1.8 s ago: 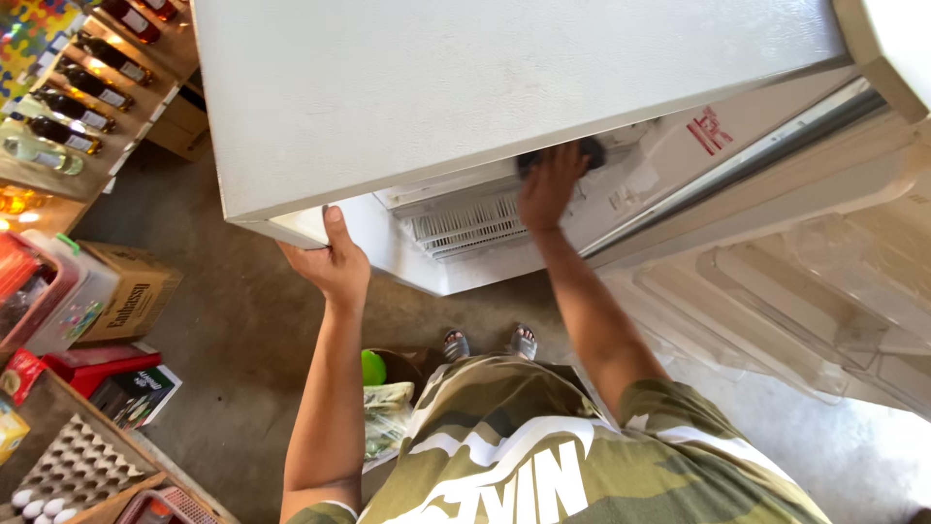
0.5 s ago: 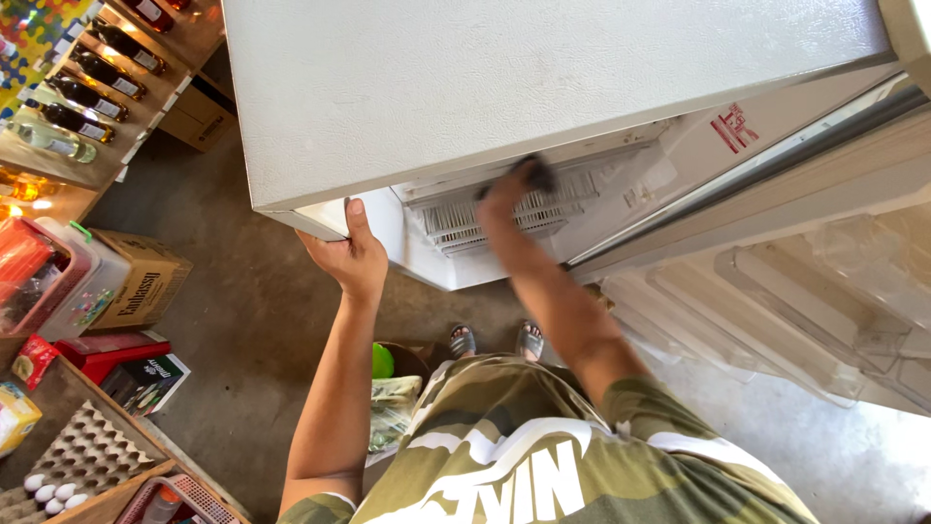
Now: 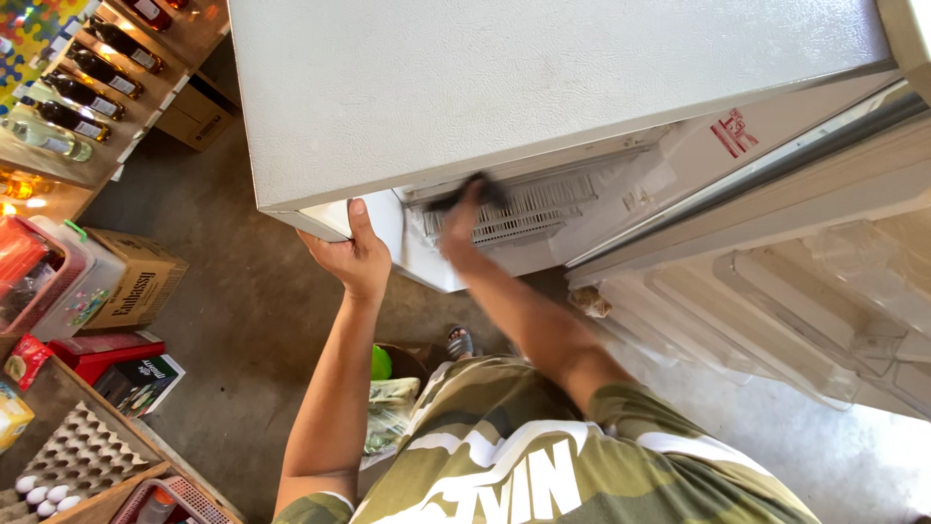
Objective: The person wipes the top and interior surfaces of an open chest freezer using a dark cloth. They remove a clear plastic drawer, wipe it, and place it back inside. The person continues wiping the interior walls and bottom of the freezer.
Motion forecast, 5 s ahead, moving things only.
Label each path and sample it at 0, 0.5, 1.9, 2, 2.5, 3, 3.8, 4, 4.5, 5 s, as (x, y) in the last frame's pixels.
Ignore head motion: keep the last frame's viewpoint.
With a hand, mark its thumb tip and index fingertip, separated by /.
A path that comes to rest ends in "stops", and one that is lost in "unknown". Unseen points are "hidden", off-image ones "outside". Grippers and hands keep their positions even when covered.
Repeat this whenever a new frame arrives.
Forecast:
dark cloth: (473, 192) (615, 161) (407, 214) (398, 220) (407, 242) (414, 242) (435, 237) (488, 242) (574, 234) (619, 196)
left hand: (355, 207)/(306, 192) (356, 209)/(305, 194) (355, 237)/(326, 193) (326, 249)/(333, 192) (329, 237)/(338, 186) (329, 240)/(343, 181) (341, 233)/(347, 186) (395, 253)/(375, 238) (556, 221)/(550, 214) (698, 118)/(698, 114)
right hand: (485, 179)/(489, 179) (602, 149)/(608, 155) (407, 251)/(394, 228) (403, 239)/(387, 208) (390, 271)/(392, 238) (389, 276)/(388, 248) (453, 244)/(433, 232) (536, 225)/(493, 218) (630, 230)/(622, 218) (682, 241)/(670, 222)

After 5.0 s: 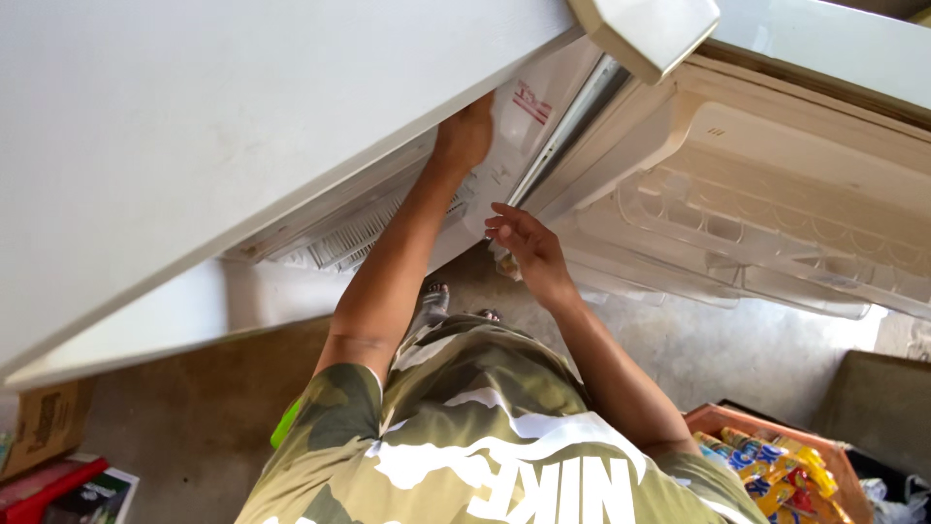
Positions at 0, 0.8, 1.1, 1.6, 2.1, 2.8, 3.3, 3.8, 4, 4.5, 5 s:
dark cloth: (450, 188) (499, 101) (482, 118) (504, 100) (503, 95) (540, 136) (564, 99) (543, 127) (567, 102) (521, 164) (505, 151)
left hand: (486, 87)/(490, 79) (486, 92)/(489, 81) (471, 104)/(477, 91) (499, 95)/(499, 86) (490, 89)/(492, 86) (559, 152)/(548, 118) (577, 115)/(581, 109) (554, 148)/(552, 125) (579, 112)/(584, 85) (543, 186)/(544, 175) (506, 128)/(524, 119)
right hand: (502, 226)/(495, 204) (492, 224)/(482, 203) (495, 223)/(485, 203) (509, 224)/(501, 207) (508, 229)/(499, 212) (533, 239)/(525, 223) (529, 237)/(520, 222) (545, 233)/(537, 217) stops

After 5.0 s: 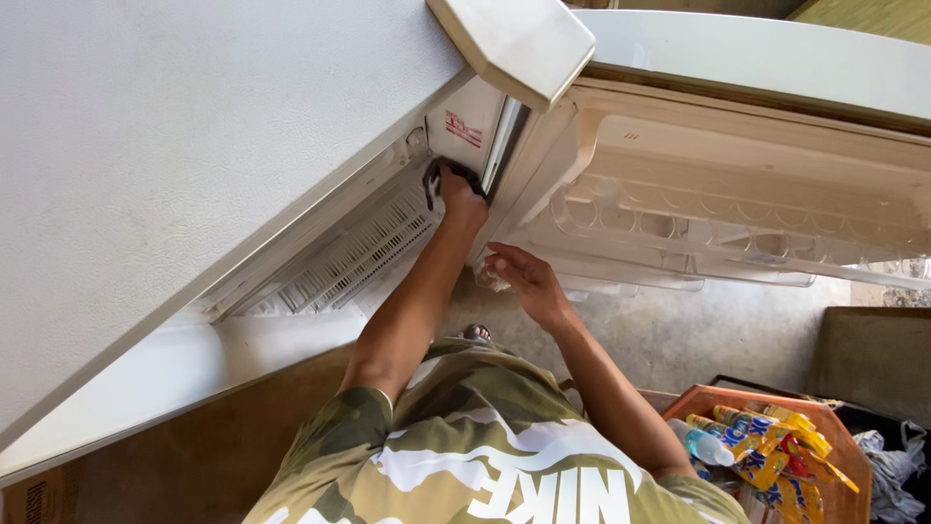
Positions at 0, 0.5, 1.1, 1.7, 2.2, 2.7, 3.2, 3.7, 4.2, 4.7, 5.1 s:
dark cloth: (448, 175) (450, 152) (424, 137) (462, 246) (352, 353) (129, 383) (241, 372) (227, 238) (242, 234) (191, 301) (204, 273)
left hand: (444, 152)/(461, 139) (451, 148)/(457, 150) (432, 123)/(452, 116) (411, 254)/(446, 230) (341, 375)/(338, 366) (88, 482)/(95, 429) (120, 451)/(95, 426) (127, 437)/(103, 425) (118, 437)/(97, 426) (129, 429)/(109, 422) (131, 433)/(110, 426)
right hand: (499, 260)/(491, 244) (500, 264)/(490, 249) (510, 271)/(500, 255) (478, 264)/(469, 249) (378, 334)/(356, 329) (169, 390)/(141, 368) (246, 358)/(240, 370) (210, 259)/(207, 228) (214, 226)/(217, 204) (202, 293)/(185, 265) (185, 264)/(184, 242)

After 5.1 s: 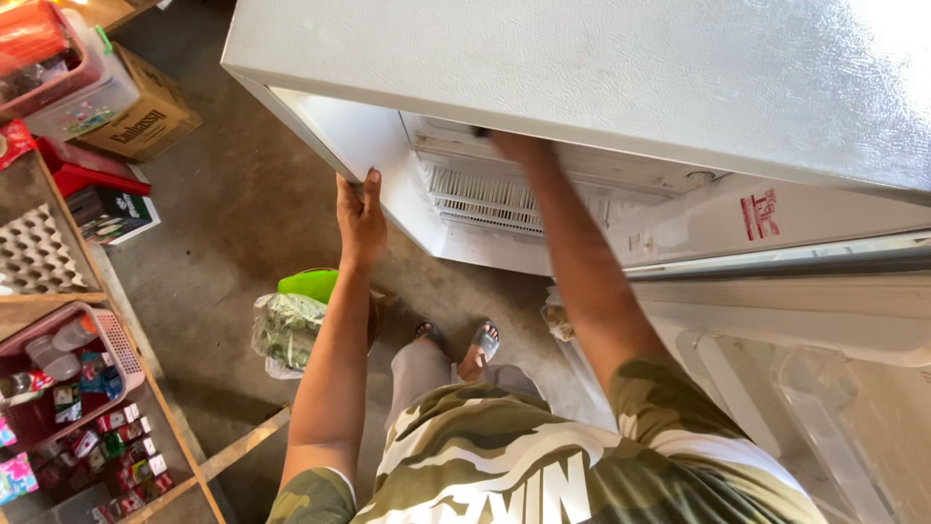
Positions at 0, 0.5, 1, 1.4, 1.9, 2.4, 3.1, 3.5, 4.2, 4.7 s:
dark cloth: (482, 132) (567, 160) (445, 170) (571, 189) (551, 200) (467, 178) (468, 191) (437, 230) (477, 218) (491, 255)
clear plastic drawer: (521, 196) (521, 196) (547, 211) (549, 213) (544, 207) (543, 204) (534, 221) (532, 230) (532, 256) (532, 252)
left hand: (373, 174)/(364, 155) (385, 180)/(349, 163) (423, 175)/(465, 167) (420, 200)/(458, 205) (428, 213)/(448, 220) (444, 219)/(445, 218) (441, 257)/(440, 257) (428, 266)/(429, 271) (427, 305)/(430, 292) (425, 307)/(429, 290)
right hand: (486, 116)/(497, 103) (571, 156)/(576, 139) (470, 180)/(465, 155) (585, 200)/(586, 178) (560, 195)/(565, 198) (470, 191)/(475, 162) (462, 221)/(464, 187) (449, 254)/(435, 230) (474, 251)/(467, 218) (511, 285)/(487, 270)

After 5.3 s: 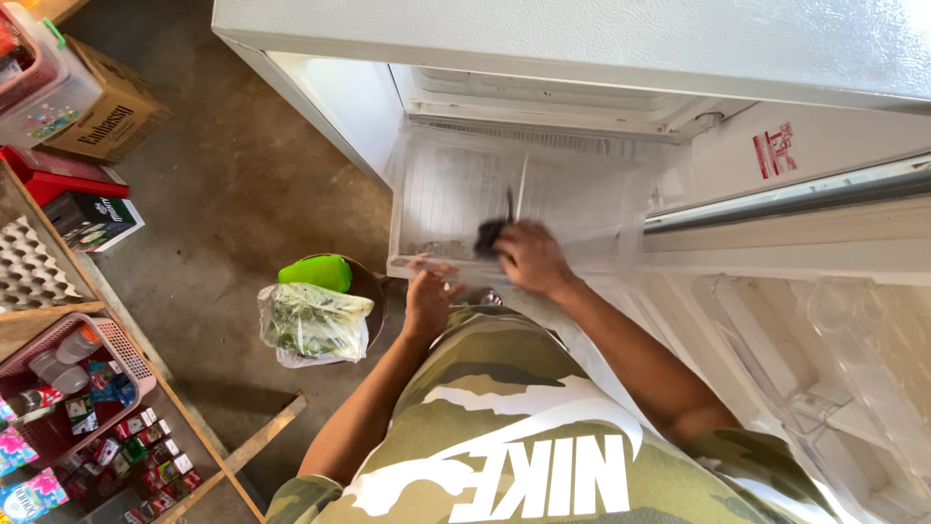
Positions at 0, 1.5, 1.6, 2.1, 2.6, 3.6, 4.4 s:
dark cloth: (493, 237) (510, 193) (468, 178) (490, 181) (607, 217) (625, 213) (604, 275)
clear plastic drawer: (519, 213) (510, 245) (512, 244) (512, 245) (511, 246) (507, 242) (507, 251)
left hand: (428, 273)/(429, 255) (417, 302)/(416, 277) (418, 304)/(417, 278) (417, 306)/(415, 276) (416, 300)/(415, 276) (415, 305)/(412, 277) (416, 312)/(413, 283)
right hand: (506, 252)/(502, 242) (525, 200)/(519, 186) (487, 181)/(477, 163) (503, 187)/(498, 171) (611, 218)/(614, 206) (622, 222)/(642, 202) (600, 277)/(626, 262)

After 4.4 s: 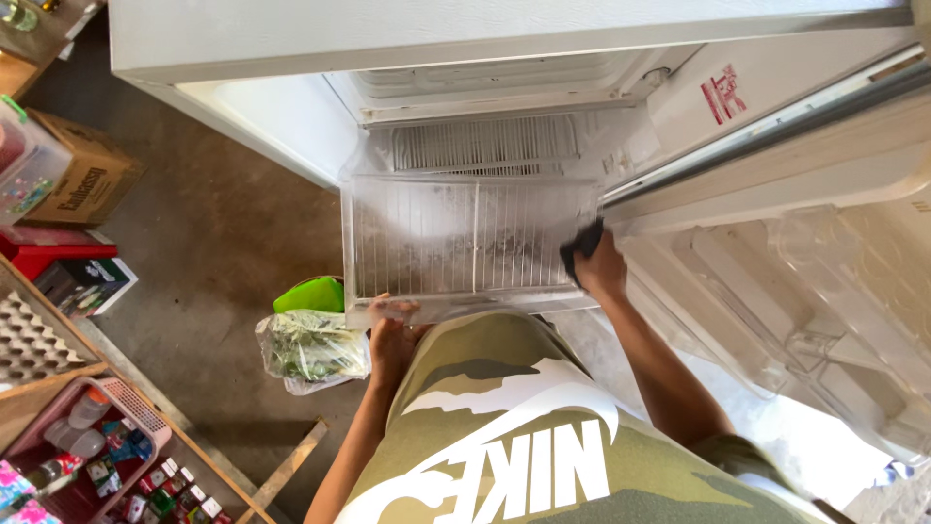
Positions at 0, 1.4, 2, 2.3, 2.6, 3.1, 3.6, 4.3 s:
dark cloth: (580, 247) (494, 170) (507, 257) (503, 269) (418, 269) (469, 233) (428, 222) (464, 209)
clear plastic drawer: (474, 245) (487, 207) (470, 206) (470, 211) (467, 231) (447, 255) (462, 228) (475, 221)
left hand: (395, 322)/(388, 294) (416, 279)/(404, 253) (388, 272)/(389, 257) (396, 265)/(389, 263) (403, 257)/(393, 267) (370, 217)/(369, 206) (380, 215)/(385, 243) (326, 238)/(365, 257)
right hand: (577, 250)/(600, 230) (478, 197)/(479, 180) (518, 262)/(513, 246) (522, 286)/(513, 268) (428, 275)/(424, 257) (462, 242)/(454, 215) (436, 262)/(428, 233) (449, 244)/(442, 218)

